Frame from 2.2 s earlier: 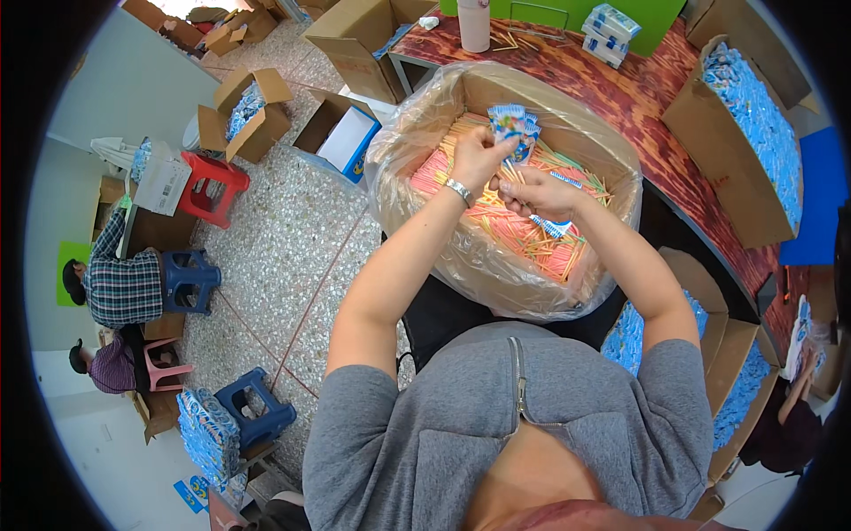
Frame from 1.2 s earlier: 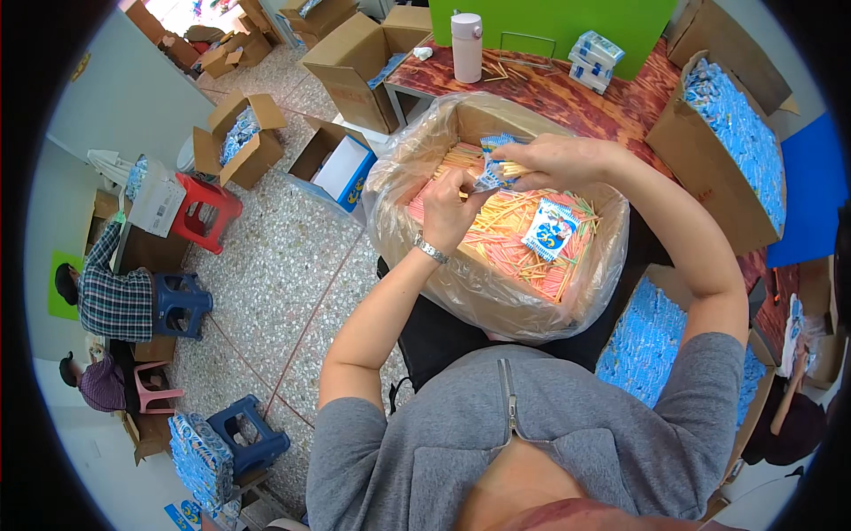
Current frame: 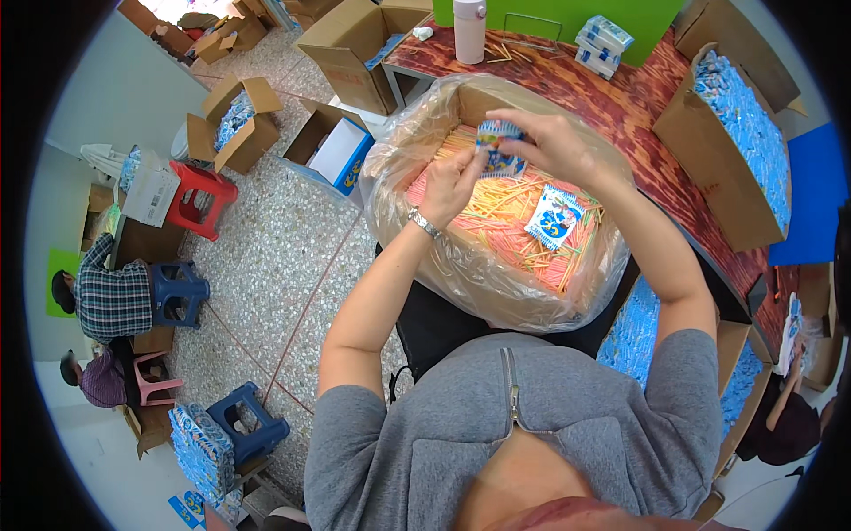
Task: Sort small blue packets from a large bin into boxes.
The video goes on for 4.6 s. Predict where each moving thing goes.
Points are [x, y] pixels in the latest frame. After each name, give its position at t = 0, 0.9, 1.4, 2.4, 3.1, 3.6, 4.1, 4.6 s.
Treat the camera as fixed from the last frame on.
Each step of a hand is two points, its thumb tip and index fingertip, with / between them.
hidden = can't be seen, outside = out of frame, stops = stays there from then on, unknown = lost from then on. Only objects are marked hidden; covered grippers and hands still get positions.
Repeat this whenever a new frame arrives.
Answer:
blue and white candy packet: [499, 150] [514, 161] stops
blue and white candy packet: [553, 218] [558, 217] [562, 214] [526, 225] [501, 223] [459, 169] [474, 166] [489, 159]
bunch of candy straws: hidden hidden hidden hidden [474, 176] [512, 133] [505, 153] [500, 142]
left hand: [485, 161]/[486, 152] [466, 160]/[466, 153] [506, 196]/[502, 182] [520, 244]/[502, 244] [501, 243]/[488, 244] [464, 190]/[449, 194] [470, 181]/[457, 178] [489, 182]/[480, 170]
right hand: [504, 147]/[492, 112] [567, 212]/[577, 194] [575, 191]/[567, 183] [506, 174]/[502, 175] [476, 188]/[476, 182] [508, 138]/[499, 141] [512, 163]/[527, 152] [517, 165]/[510, 132]

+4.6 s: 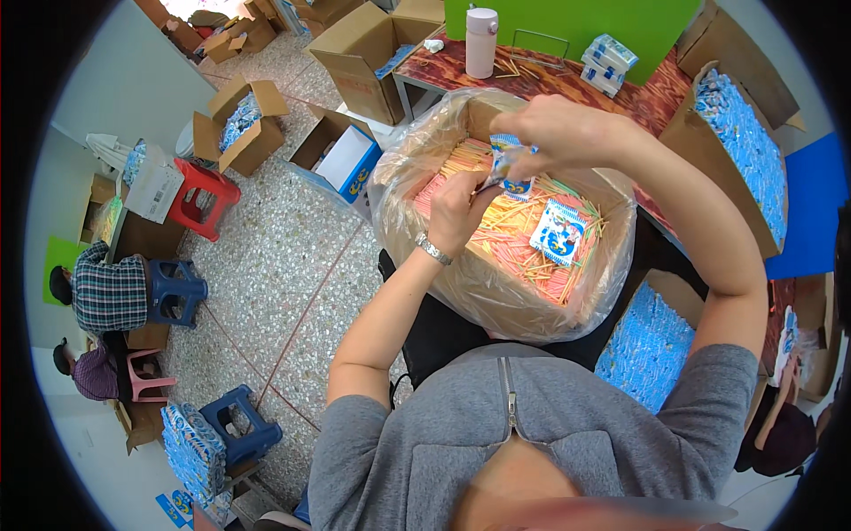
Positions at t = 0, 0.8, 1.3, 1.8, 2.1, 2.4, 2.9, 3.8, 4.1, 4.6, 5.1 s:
blue and white candy packet: [499, 170] [520, 174] [520, 179] [520, 179] [520, 179] [520, 179] [520, 179] [520, 179] [520, 179] [520, 179] hidden
blue and white candy packet: [557, 232] [557, 232] [558, 230] [571, 221] [569, 205] [536, 214] [484, 231] [473, 181] [479, 178] [495, 171] [527, 175]
bunch of candy straws: hidden hidden hidden hidden hidden hidden [468, 199] [501, 158] [505, 165] hidden hidden
left hand: [496, 193]/[488, 181] [477, 190]/[476, 181] [453, 170]/[452, 164] [548, 229]/[539, 208] [550, 216]/[546, 220] [531, 234]/[516, 238] [498, 264]/[475, 267] [477, 198]/[456, 199] [480, 192]/[462, 187] [494, 191]/[479, 182] [497, 190]/[489, 172]
right hand: [525, 176]/[519, 145] [535, 176]/[540, 156] [571, 223]/[579, 212] [589, 205]/[576, 193] [569, 199]/[570, 185] [534, 211]/[534, 199] [467, 204]/[474, 195] [509, 168]/[519, 159] [516, 175]/[526, 163] [515, 169]/[503, 136] [534, 180]/[537, 164]

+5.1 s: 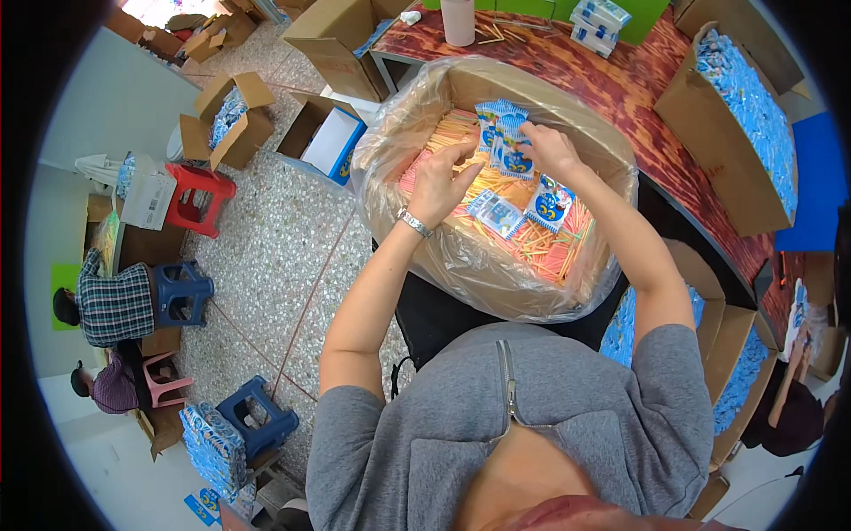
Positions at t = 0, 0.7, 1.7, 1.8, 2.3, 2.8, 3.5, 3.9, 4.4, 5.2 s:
blue and white candy packet: [496, 214] [495, 189] [492, 169] [488, 177] [417, 133] [397, 142] [445, 116] [470, 128] [477, 134] [470, 152]
bunch of candy straws: hidden hidden hidden hidden hidden [450, 174] [467, 180] [476, 203] [486, 192] [491, 133]
left hand: [480, 165]/[471, 145] [469, 171]/[456, 153] [469, 155]/[465, 150] [477, 168]/[475, 167] [424, 151]/[411, 163] [405, 157]/[390, 173] [449, 132]/[434, 146] [472, 139]/[455, 154] [481, 149]/[466, 158] [471, 169]/[452, 169]
right hand: [523, 148]/[525, 131] [493, 199]/[488, 184] [499, 144]/[499, 134] [485, 152]/[484, 141] [429, 123]/[425, 127] [453, 189]/[455, 181] [459, 175]/[470, 198] [465, 214]/[468, 230] [474, 207]/[484, 219] [496, 156]/[465, 118]

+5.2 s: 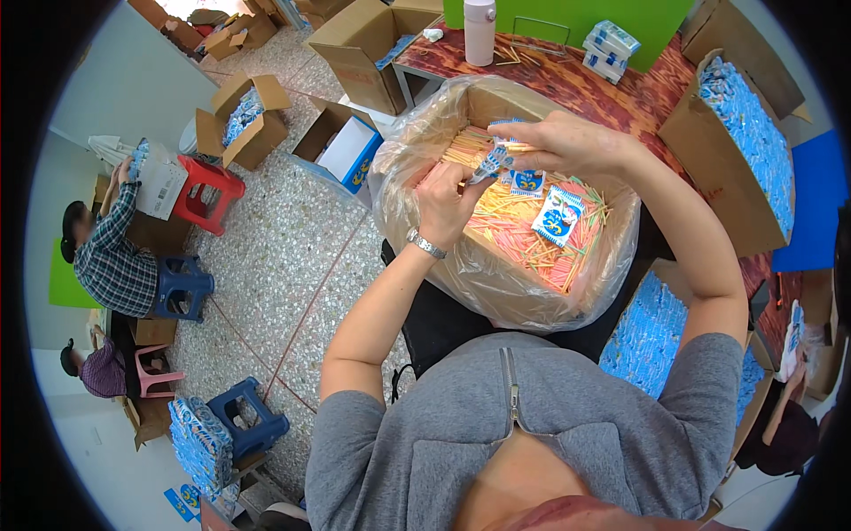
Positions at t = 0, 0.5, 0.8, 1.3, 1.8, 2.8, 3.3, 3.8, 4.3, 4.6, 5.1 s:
blue and white candy packet: [491, 163] [503, 167] [498, 175] [526, 173] stops
blue and white candy packet: [557, 215] [557, 215] [557, 215] [557, 215] [557, 215] [576, 205] [588, 207] [574, 203] [424, 168] [401, 179] [411, 179]
left hand: [489, 180]/[472, 179] [495, 184]/[482, 179] [500, 184]/[493, 178] [474, 157]/[473, 146] [478, 171]/[484, 168] [555, 220]/[548, 204] [577, 205]/[564, 210] [573, 210]/[570, 218] [434, 180]/[426, 184] [413, 190]/[405, 196] [421, 186]/[415, 193]
right hand: [515, 167]/[489, 132] [522, 190]/[493, 145] [518, 165]/[495, 106] [534, 170]/[526, 144] [567, 216]/[582, 193] [604, 194]/[593, 185] [613, 188]/[607, 180] [577, 193]/[578, 191] [462, 190]/[466, 186] [466, 200]/[472, 195] [467, 202]/[471, 197]

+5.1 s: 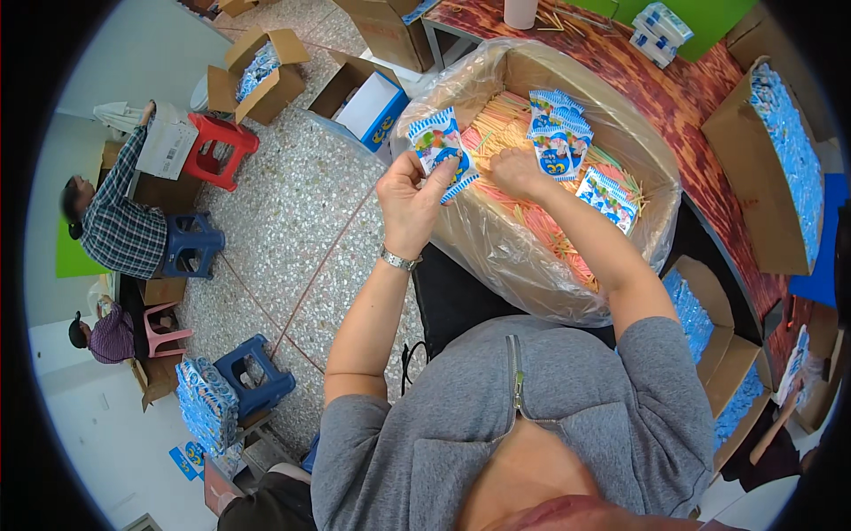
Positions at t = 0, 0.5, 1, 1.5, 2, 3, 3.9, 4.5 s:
blue and white candy packet: [443, 153] [454, 147] [504, 146] [510, 148] [523, 148] [559, 156] [569, 158] [569, 158]
blue and white candy packet: [610, 199] [610, 199] [610, 199] [610, 199] [610, 199] [610, 199] [628, 213] [581, 202]
bunch of candy straws: [493, 169] [518, 140] [564, 128] [537, 135] [541, 131] hidden hidden hidden
left hand: [452, 159]/[445, 166] [463, 159]/[443, 165] [504, 160]/[483, 157] [509, 162]/[492, 158] [516, 164]/[504, 154] [537, 132]/[531, 129] [536, 111]/[528, 96] [570, 203]/[571, 199]
right hand: [496, 173]/[501, 167] [508, 141]/[503, 143] [564, 142]/[567, 148] [552, 146]/[568, 135] [551, 158]/[569, 142] [554, 153]/[553, 135] [630, 187]/[629, 173] [575, 180]/[579, 176]

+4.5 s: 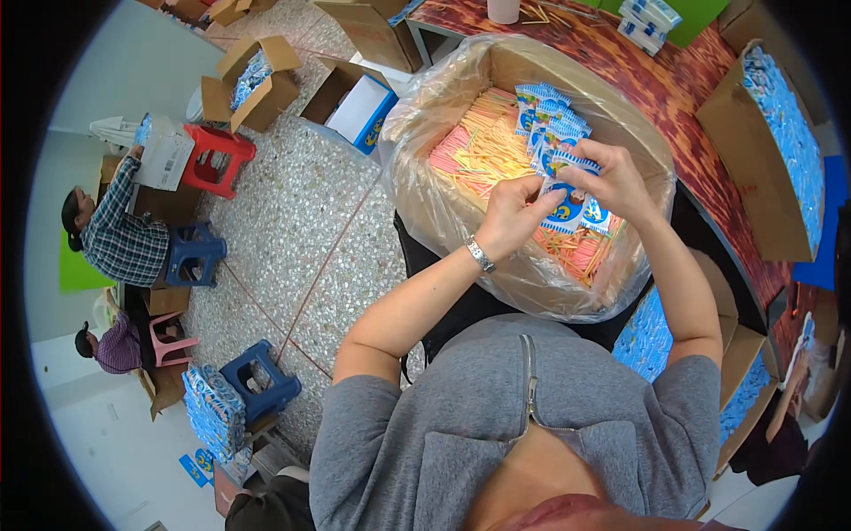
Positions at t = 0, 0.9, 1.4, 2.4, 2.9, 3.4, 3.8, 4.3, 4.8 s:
blue and white candy packet: [565, 195] [532, 271] [532, 255] [537, 109] [541, 138] [521, 144] [530, 151] [485, 149] [459, 155]
bunch of candy straws: hidden hidden [491, 192] [531, 172] [563, 115] [541, 125] [536, 127] hidden hidden
left hand: [559, 197]/[561, 193] [527, 271]/[513, 261] [525, 268]/[511, 259] [530, 123]/[516, 129] [522, 154]/[502, 151] [514, 159]/[503, 151] [522, 163]/[511, 151] [486, 145]/[487, 136] [493, 161]/[494, 147]
right hand: [562, 173]/[566, 169] [504, 188]/[505, 177] [493, 207]/[497, 195] [523, 176]/[523, 190] [559, 130]/[548, 111] [546, 144]/[516, 112] [565, 152]/[530, 114] [523, 93]/[518, 72] [498, 181]/[484, 166]

